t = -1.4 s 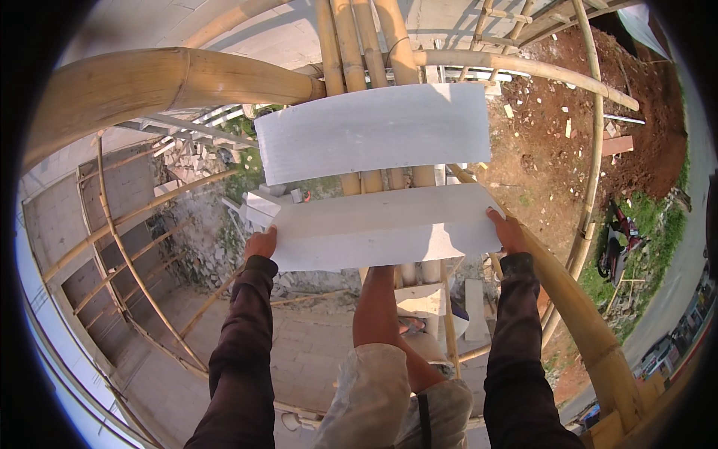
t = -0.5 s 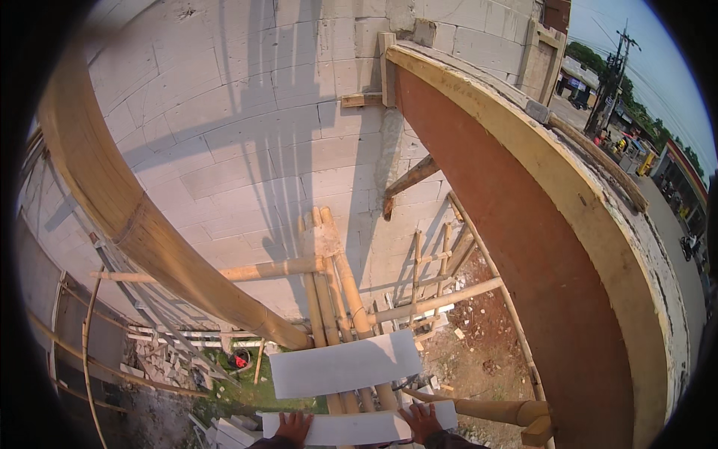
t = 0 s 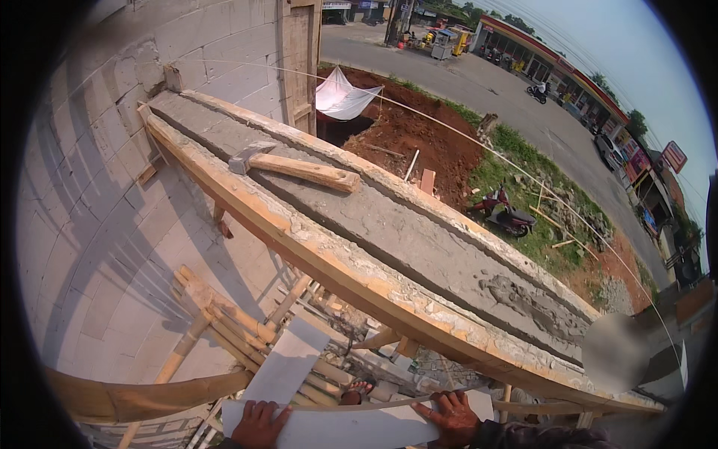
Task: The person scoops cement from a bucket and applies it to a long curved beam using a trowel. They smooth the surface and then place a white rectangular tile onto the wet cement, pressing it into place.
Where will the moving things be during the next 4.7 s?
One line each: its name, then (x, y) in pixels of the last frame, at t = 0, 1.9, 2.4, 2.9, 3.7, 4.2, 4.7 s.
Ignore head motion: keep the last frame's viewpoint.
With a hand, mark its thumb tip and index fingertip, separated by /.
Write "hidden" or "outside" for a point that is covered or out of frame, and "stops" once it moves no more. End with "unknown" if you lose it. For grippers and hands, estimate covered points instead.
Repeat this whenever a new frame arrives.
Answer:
white rectangular concrete block: (359, 424) hidden (661, 313) (617, 332) (644, 348) (642, 353) (642, 355)

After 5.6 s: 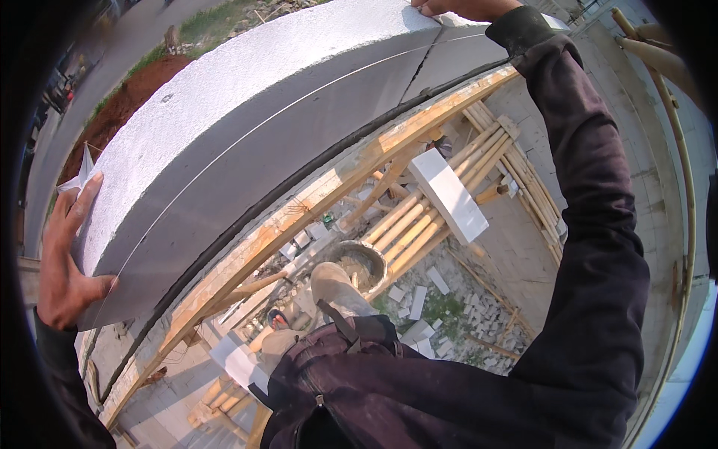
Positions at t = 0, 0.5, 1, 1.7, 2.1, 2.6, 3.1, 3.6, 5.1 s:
white rectangular concrete block: (241, 140) (193, 195) (188, 187) (203, 185) (225, 177) (179, 192) (127, 220) (126, 231) (145, 232)
wooden-handled hammer: (93, 381) (93, 381) (93, 381) (93, 381) (93, 381) (93, 381) (93, 381) (93, 381) (108, 422)
left hand: (120, 289)/(92, 182) (105, 279)/(77, 208) (155, 319)/(108, 281) (156, 314)/(144, 285) (166, 308)/(140, 268) (159, 304)/(112, 247) (157, 299)/(97, 244) (157, 285)/(102, 233) (153, 271)/(101, 215)
right hand: (426, 11)/(423, 4) outside outside outside (405, 194)/(404, 191) (394, 217)/(395, 211) unknown

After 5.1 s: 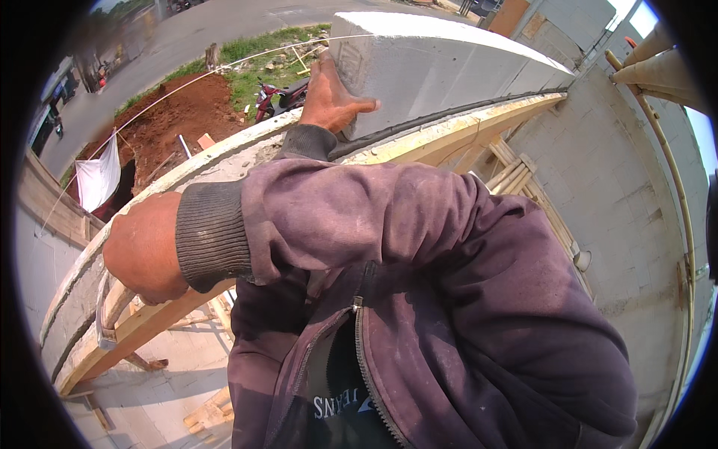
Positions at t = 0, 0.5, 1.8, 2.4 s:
wooden-handled hammer: (113, 305) (563, 42) (536, 57) (535, 55)
left hand: (380, 106)/(328, 54) (375, 114)/(333, 62) (359, 138)/(312, 83) (362, 129)/(321, 76)
right hand: (161, 287)/(155, 268) (564, 46)/(544, 29) (546, 69)/(541, 57) (544, 68)/(538, 55)

